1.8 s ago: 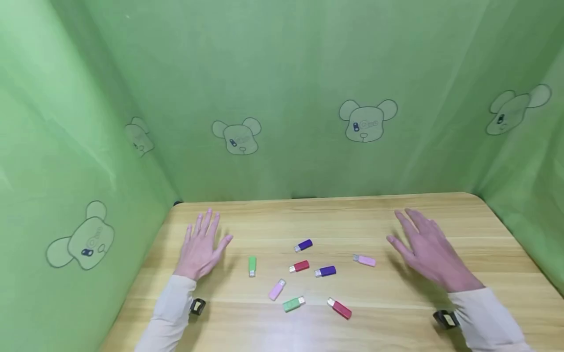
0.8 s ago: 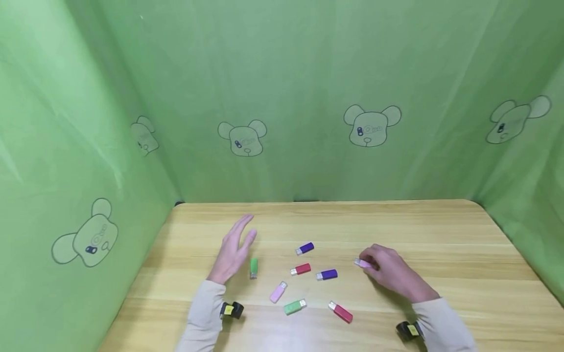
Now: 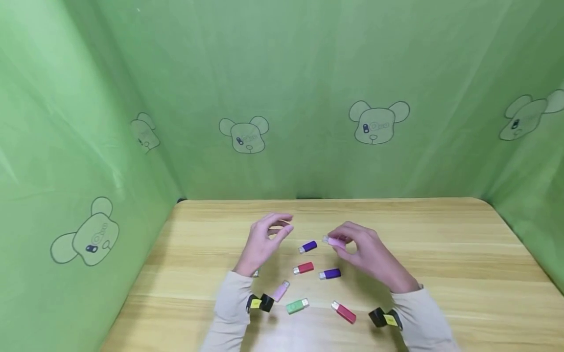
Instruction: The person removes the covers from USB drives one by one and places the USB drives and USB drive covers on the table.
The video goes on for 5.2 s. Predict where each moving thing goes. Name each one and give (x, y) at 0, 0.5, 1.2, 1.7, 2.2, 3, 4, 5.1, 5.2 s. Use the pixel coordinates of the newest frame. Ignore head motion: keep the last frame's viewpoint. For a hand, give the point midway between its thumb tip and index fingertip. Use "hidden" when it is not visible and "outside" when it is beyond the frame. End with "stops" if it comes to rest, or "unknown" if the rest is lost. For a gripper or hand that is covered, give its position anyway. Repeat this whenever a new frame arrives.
pink USB drive: (336, 242) (321, 239) (317, 240) (315, 240) (334, 231) (342, 222) (319, 221) stops
clear USB drive cover: (325, 239) (312, 237) (311, 238) (309, 240) (296, 235) (295, 230) (305, 219) stops
left hand: (306, 221) (324, 234) (323, 235) (321, 236) (310, 233) (309, 228) (320, 218) (298, 217) (297, 219)
right hand: (344, 242) (329, 239) (327, 239) (327, 241) (345, 234) (352, 222) (336, 218) (341, 269) (340, 272)

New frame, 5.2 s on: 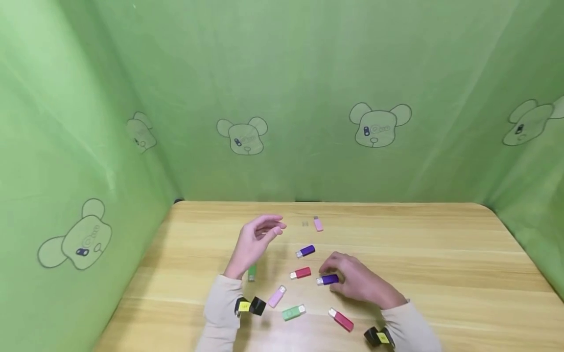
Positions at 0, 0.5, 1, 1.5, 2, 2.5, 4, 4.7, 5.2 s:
purple USB drive: (330, 280) (332, 279) (336, 256) (334, 252) (332, 252) (330, 254) (334, 255) (341, 219) (330, 218)
clear USB drive cover: (320, 281) (321, 280) (325, 255) (323, 250) (321, 250) (320, 251) hidden (290, 241) (286, 237)
left hand: (295, 223) (311, 239) (333, 251) stops
right hand: (339, 278) (340, 278) (345, 257) (344, 252) (339, 250) (342, 254) (351, 254) (351, 220) (341, 217)

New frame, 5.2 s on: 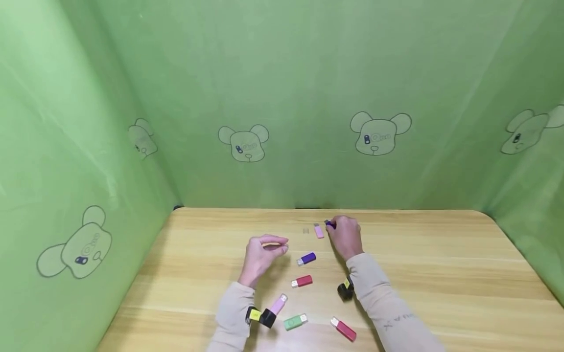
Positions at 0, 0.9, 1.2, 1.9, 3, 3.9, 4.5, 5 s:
red USB drive: (345, 330) (345, 330) (345, 330) (345, 330) (337, 289) (328, 276) stops
clear USB drive cover: (287, 244) (294, 228) stops
clear USB drive cover: (334, 322) (334, 322) (334, 322) (334, 322) (325, 286) (316, 274) stops
left hand: (301, 243) (309, 227) (310, 229) (296, 216) (320, 265) (331, 272) (330, 272) (322, 271)
right hand: (341, 224) (361, 234) (365, 239) (352, 302) (345, 290) (337, 277) stops

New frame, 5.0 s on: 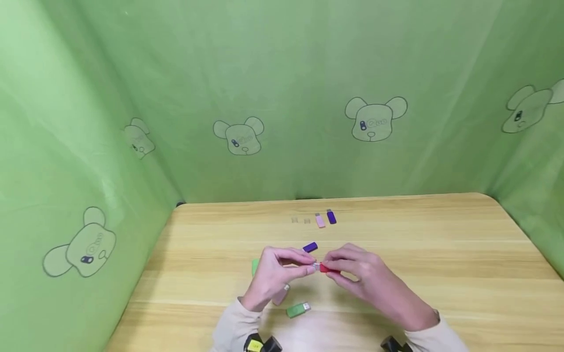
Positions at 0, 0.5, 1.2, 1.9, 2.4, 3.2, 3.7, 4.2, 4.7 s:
red USB drive: (327, 268) (348, 239) (344, 210) (344, 213) stops
purple USB drive: (309, 247) (309, 247) (309, 247) (309, 247) (309, 247) (308, 250) (307, 251) (324, 250) (326, 252)
clear USB drive cover: (316, 266) (286, 248) (286, 249) (278, 236) (283, 217) stops
clear USB drive cover: (302, 252) (302, 252) (302, 252) (302, 252) (302, 252) (302, 253) (300, 254) (315, 247) (315, 250)
left hand: (322, 259) (299, 245) (300, 247) (294, 233) (296, 215) (297, 215) (295, 220) (310, 238) (327, 247)
right hand: (338, 265) (358, 239) (354, 211) (354, 213) (357, 221) (322, 245) (320, 250) (336, 248) (337, 251)

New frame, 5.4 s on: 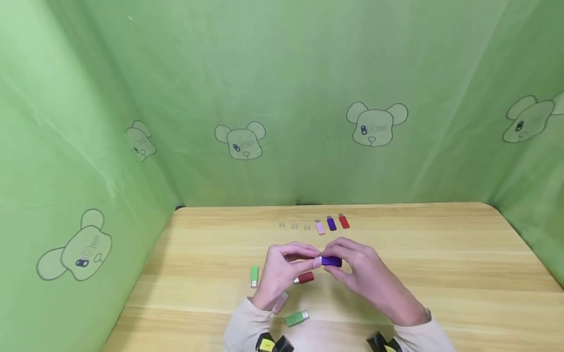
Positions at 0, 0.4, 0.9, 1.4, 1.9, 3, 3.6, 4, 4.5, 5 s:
purple USB drive: (331, 261) (329, 259) (366, 241) (373, 234) (362, 215) (357, 220) stops
clear USB drive cover: (319, 260) (317, 258) (279, 241) (278, 242) (271, 242) (266, 219) (274, 224) stops
left hand: (332, 255) (331, 255) (293, 241) (290, 241) (288, 240) (281, 219) (289, 223) (289, 218) (296, 227) (294, 235)
right hand: (336, 260) (336, 259) (371, 244) (381, 231) (372, 214) (373, 218) (357, 230) (330, 253) (314, 279) (316, 275)

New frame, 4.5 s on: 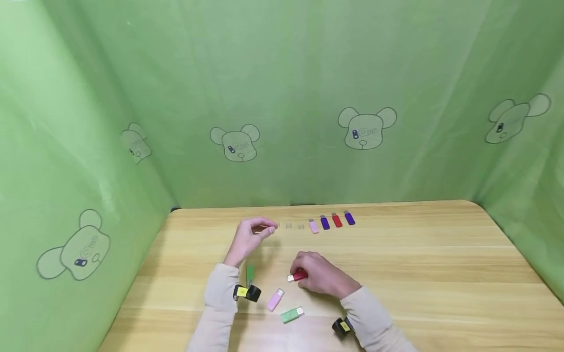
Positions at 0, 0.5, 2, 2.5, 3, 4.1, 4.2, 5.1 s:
red USB drive: (300, 276) (300, 276) (317, 252) (317, 253) (314, 253) (334, 244) (336, 242) (365, 212)
clear USB drive cover: (291, 279) (292, 277) (307, 252) (306, 251) (304, 250) (273, 236) (273, 235) (274, 242)
left hand: (290, 227) (288, 235) (319, 247) (320, 247) (317, 247) (290, 237) stops
right hand: (308, 277) (310, 273) (325, 252) (325, 252) (324, 251) (341, 245) (345, 242) (374, 212)

